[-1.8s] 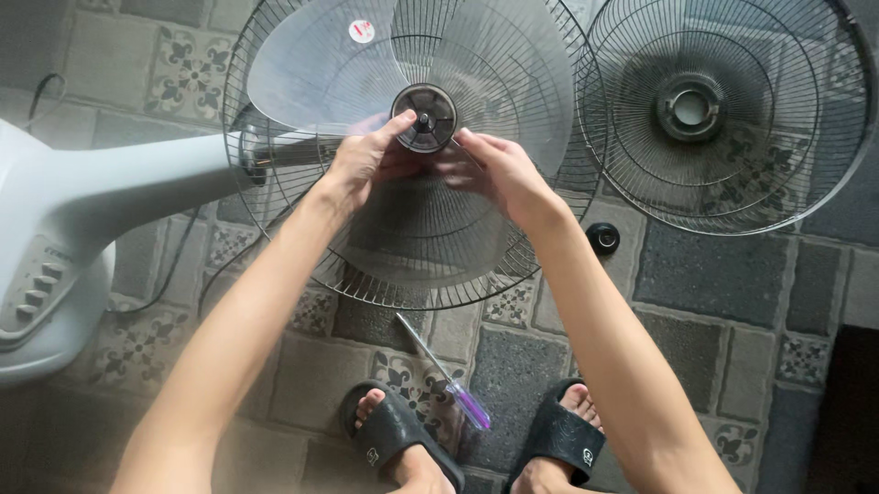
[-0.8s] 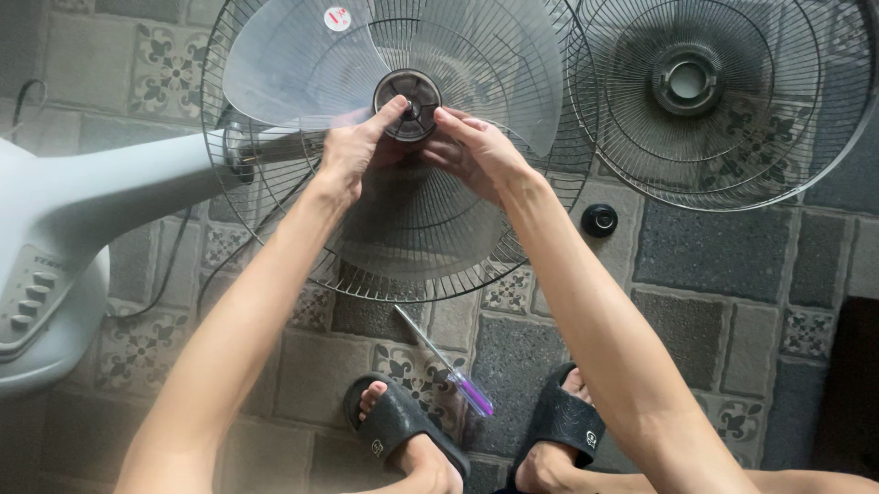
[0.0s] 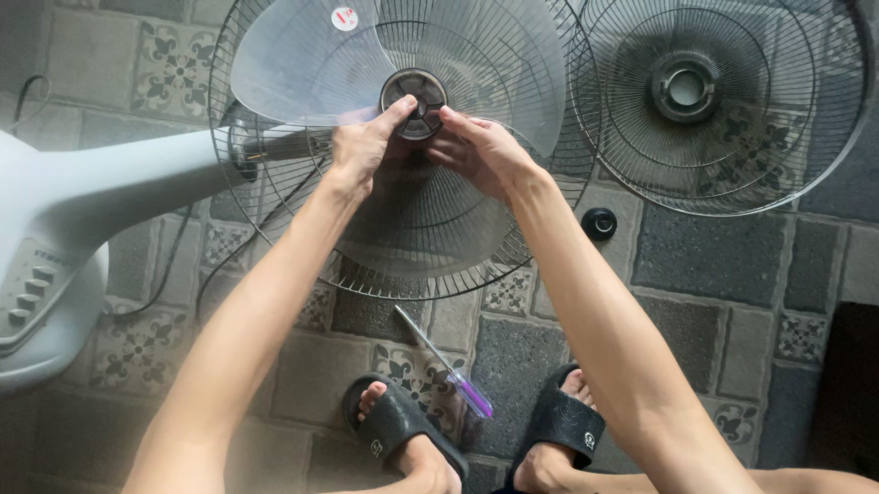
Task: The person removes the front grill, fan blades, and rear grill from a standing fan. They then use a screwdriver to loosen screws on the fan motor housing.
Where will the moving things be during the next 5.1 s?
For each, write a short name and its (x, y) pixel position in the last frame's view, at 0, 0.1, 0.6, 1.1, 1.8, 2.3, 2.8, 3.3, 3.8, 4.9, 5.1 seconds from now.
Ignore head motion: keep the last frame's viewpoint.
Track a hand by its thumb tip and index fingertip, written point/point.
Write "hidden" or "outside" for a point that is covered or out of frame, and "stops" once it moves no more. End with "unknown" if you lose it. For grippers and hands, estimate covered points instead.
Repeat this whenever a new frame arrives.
translucent three-blade fan propeller: (413, 104) (412, 103) (419, 101) (422, 98) (417, 97) (412, 99) (411, 97) (411, 94) (411, 65) outside outside
left hand: (409, 102)/(407, 114) (408, 103)/(405, 115) (414, 104)/(400, 125) (409, 102)/(404, 119) (407, 101)/(403, 117) (404, 102)/(401, 117) (405, 104)/(403, 112) (403, 103)/(399, 106) (396, 79)/(405, 89) (527, 58)/(550, 36) outside
right hand: (448, 111)/(430, 116) (448, 109)/(430, 117) (453, 112)/(437, 113) (451, 110)/(437, 110) (447, 105)/(436, 109) (448, 106)/(434, 107) (444, 103)/(429, 104) (447, 97)/(430, 95) (456, 74)/(435, 73) (722, 119)/(693, 118) (608, 152)/(598, 151)

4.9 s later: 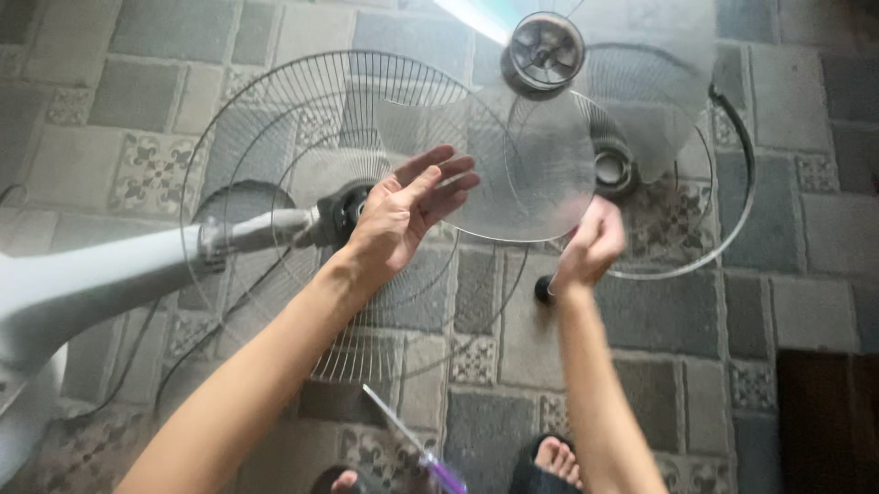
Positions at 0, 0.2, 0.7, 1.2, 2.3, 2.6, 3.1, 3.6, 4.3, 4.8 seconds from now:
translucent three-blade fan propeller: (544, 54) outside outside (487, 29) (474, 47) (475, 38) (475, 38) (475, 38) (475, 38) hidden
left hand: (432, 169)/(451, 152) (446, 115)/(461, 99) (496, 61)/(498, 49) (497, 92)/(496, 85) (481, 103)/(491, 126) (512, 51)/(515, 72) (405, 146)/(415, 131) (320, 245)/(317, 223) (378, 274)/(314, 204) (380, 272)/(315, 200)
right hand: (596, 203)/(578, 204) (528, 234)/(520, 234) (488, 249)/(498, 218) (485, 256)/(496, 224) (487, 251)/(501, 221) (487, 253)/(507, 228) (484, 259)/(493, 230) (550, 308)/(544, 302) (336, 244)/(371, 188) (341, 230)/(373, 196)

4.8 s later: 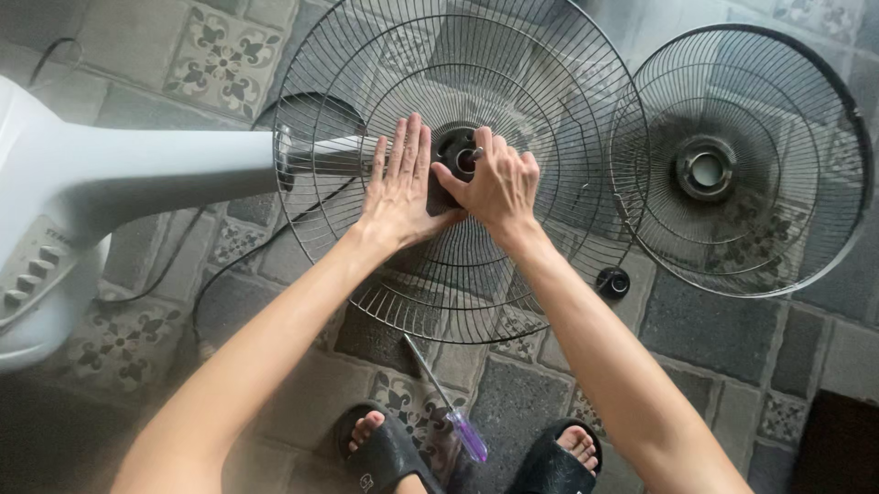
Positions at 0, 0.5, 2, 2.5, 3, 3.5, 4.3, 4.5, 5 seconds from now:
black ribbed plastic lock nut: (467, 158) (468, 161) (445, 166) (442, 165) (446, 162) (444, 166) (456, 163) stops
left hand: (466, 221)/(418, 127) (464, 225)/(422, 127) (458, 200)/(433, 146) (456, 198)/(434, 141) (469, 190)/(438, 135) (457, 192)/(452, 143) (430, 231)/(402, 139) stops
right hand: (435, 166)/(479, 138) (446, 164)/(477, 139) (606, 187)/(593, 188) (602, 188)/(589, 190) (603, 187)/(589, 188) (603, 187)/(590, 189) (424, 184)/(473, 134) (430, 173)/(471, 136) (428, 169)/(469, 135)

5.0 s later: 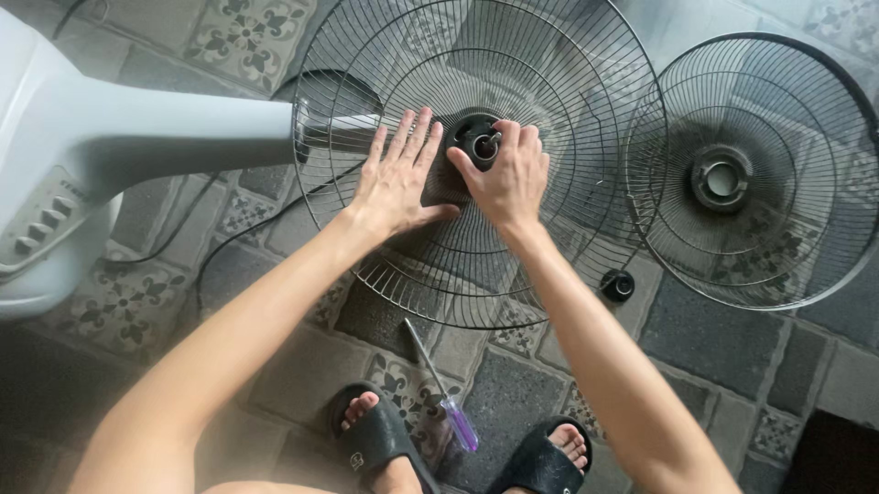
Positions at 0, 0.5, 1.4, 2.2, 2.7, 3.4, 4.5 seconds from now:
right hand: (456, 156)/(501, 124) (467, 173)/(487, 121) (455, 138)/(501, 124) (455, 143)/(495, 120) (454, 139)/(497, 126) (459, 160)/(486, 120) (461, 168)/(509, 104)

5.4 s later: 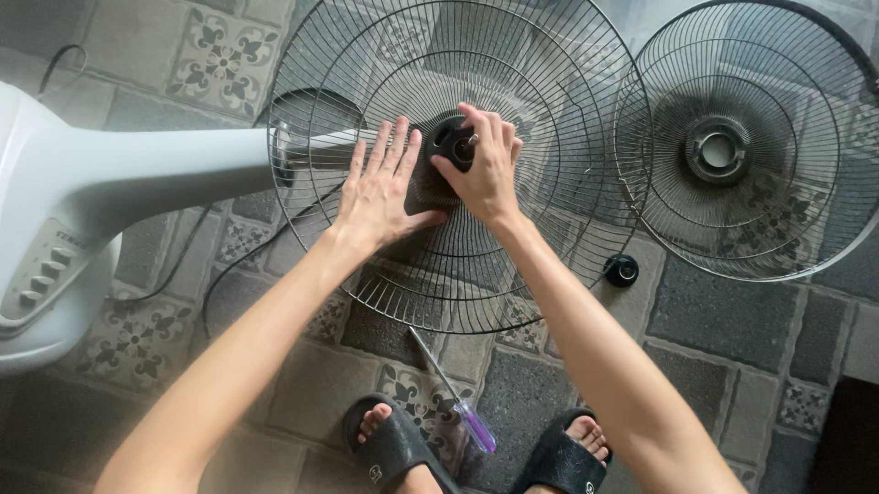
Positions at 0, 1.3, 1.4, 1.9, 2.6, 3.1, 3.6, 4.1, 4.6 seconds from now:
black ribbed plastic lock nut: (463, 147) (461, 143) (464, 144) (462, 145) (461, 147) (467, 148) (456, 155) (445, 154) (440, 149)
left hand: (441, 221)/(411, 129) (442, 222)/(412, 130) (443, 222)/(412, 129) (443, 222)/(411, 128) (444, 221)/(410, 129) (448, 216)/(417, 123) (468, 177)/(468, 110) (452, 190)/(435, 118) (447, 177)/(409, 149)
right hand: (434, 162)/(464, 104) (437, 158)/(452, 124) (437, 148)/(465, 108) (447, 165)/(456, 111) (447, 177)/(475, 89) (481, 176)/(502, 87) (597, 189)/(638, 139) (589, 178)/(625, 135) (594, 176)/(624, 137)

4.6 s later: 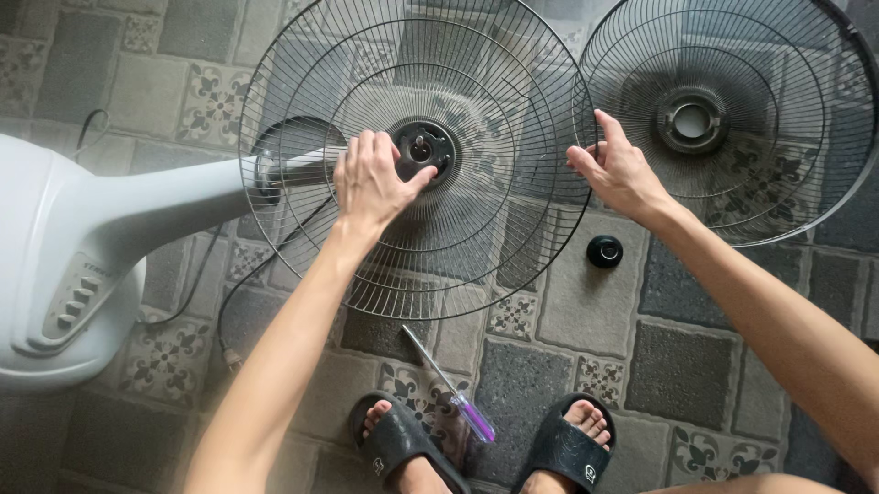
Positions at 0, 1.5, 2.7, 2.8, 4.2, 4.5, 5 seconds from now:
black ribbed plastic lock nut: (418, 150) (414, 135) (623, 196) (631, 226) (587, 234) stops
left hand: (430, 175)/(391, 154) (431, 156)/(405, 87) (644, 216)/(616, 222) (657, 245)/(618, 239) (570, 381)/(585, 368) (287, 193)/(269, 172) (292, 197)/(321, 194)
right hand: (571, 152)/(602, 109) (581, 143)/(609, 100) (634, 169)/(629, 185) (643, 189)/(633, 206) (637, 188)/(636, 178) (586, 132)/(599, 94) (419, 161)/(434, 135)

